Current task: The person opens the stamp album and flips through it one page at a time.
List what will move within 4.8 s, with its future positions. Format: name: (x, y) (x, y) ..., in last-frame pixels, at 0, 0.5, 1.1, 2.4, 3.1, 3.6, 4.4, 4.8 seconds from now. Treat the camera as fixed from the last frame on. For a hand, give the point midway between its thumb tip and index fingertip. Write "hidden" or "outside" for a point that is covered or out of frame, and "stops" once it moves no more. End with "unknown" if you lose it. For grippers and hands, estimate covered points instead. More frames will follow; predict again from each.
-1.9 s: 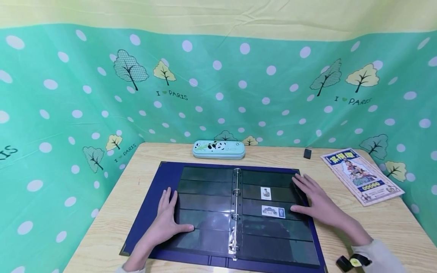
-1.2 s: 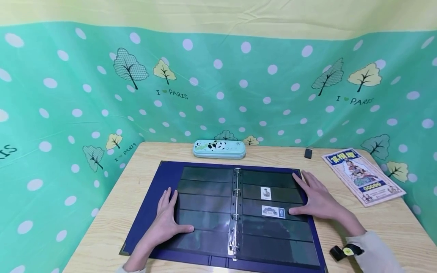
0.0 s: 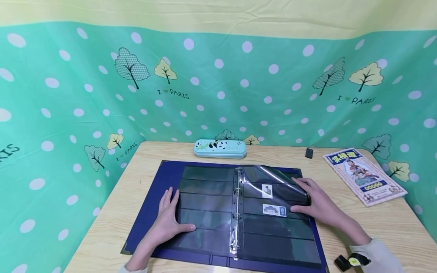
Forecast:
black album page with portrait and blue stamps: (277, 215) (277, 216) (278, 214) (268, 214) (259, 214) (249, 208) (236, 207) (224, 203)
left hand: (184, 208) (183, 209) (184, 208) (223, 202) (236, 202) (240, 198) (216, 193) (201, 187)
right hand: (290, 194) (296, 193) (305, 201) (283, 204) (273, 208) (275, 204) (288, 197) (300, 190)

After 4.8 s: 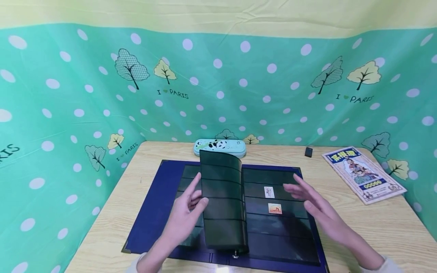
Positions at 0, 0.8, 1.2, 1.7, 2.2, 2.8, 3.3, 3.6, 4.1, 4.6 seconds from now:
black album page with portrait and blue stamps: (223, 202) (212, 200) (214, 198) (209, 199) (208, 198) (200, 202) (200, 205) (202, 206) stops
left hand: (201, 185) (187, 186) (189, 182) (184, 180) (178, 181) (168, 185) (168, 195) (171, 197) (178, 203) (181, 208)
right hand: (299, 188) (293, 200) (291, 204) stops

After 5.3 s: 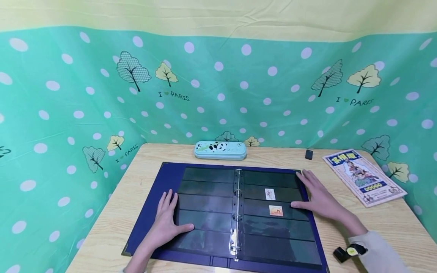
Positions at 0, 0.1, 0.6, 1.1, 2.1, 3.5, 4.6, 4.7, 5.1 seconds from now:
black album page with white and orange stamps: (278, 217) (278, 217) (277, 217) (277, 216) (279, 215) (271, 214) (246, 209) (244, 209) (232, 205)
left hand: (182, 210) (182, 210) (182, 210) (182, 210) (182, 209) (218, 208) (234, 200) (231, 200) (214, 194)
right hand: (293, 189) (293, 189) (291, 190) (288, 190) (302, 200) (290, 219) (275, 215) (277, 215) (288, 197)

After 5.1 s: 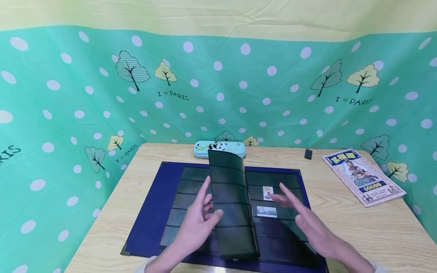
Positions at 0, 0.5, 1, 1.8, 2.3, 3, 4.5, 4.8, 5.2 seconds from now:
black album page with white and orange stamps: (231, 205) (216, 200) (212, 201) (210, 198) (208, 199) (201, 201) (202, 210) stops
left hand: (213, 194) (195, 188) (188, 187) (184, 183) (184, 184) (171, 185) (181, 206) (183, 208) (184, 210)

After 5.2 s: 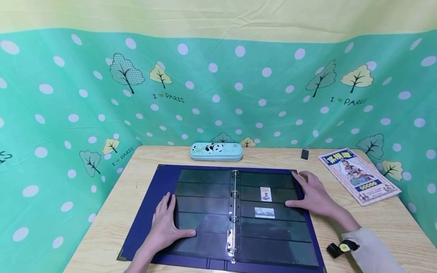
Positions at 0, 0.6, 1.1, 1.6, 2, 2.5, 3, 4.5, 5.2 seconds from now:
black album page with figure and landscape stamps: (274, 218) (274, 218) (274, 217) (274, 217) (274, 217) (274, 218) (274, 214) (242, 214) (225, 209)
left hand: (181, 213) (181, 213) (181, 213) (181, 213) (181, 213) (182, 212) (189, 203) (226, 206) (201, 195)
right hand: (288, 189) (287, 190) (286, 191) (294, 187) (297, 200) (302, 214) (299, 211) (271, 209) (287, 200)

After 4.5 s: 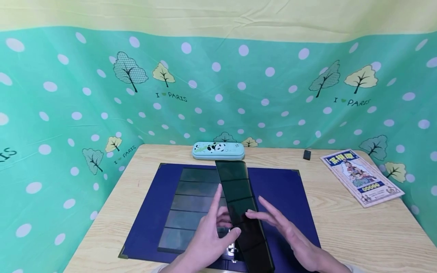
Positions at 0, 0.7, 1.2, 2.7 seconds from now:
black album page with figure and landscape stamps: (244, 214) (227, 208) (212, 203) hidden
left hand: (228, 205) (203, 194) (186, 189) unknown
right hand: (273, 209) (289, 200) (289, 200) unknown

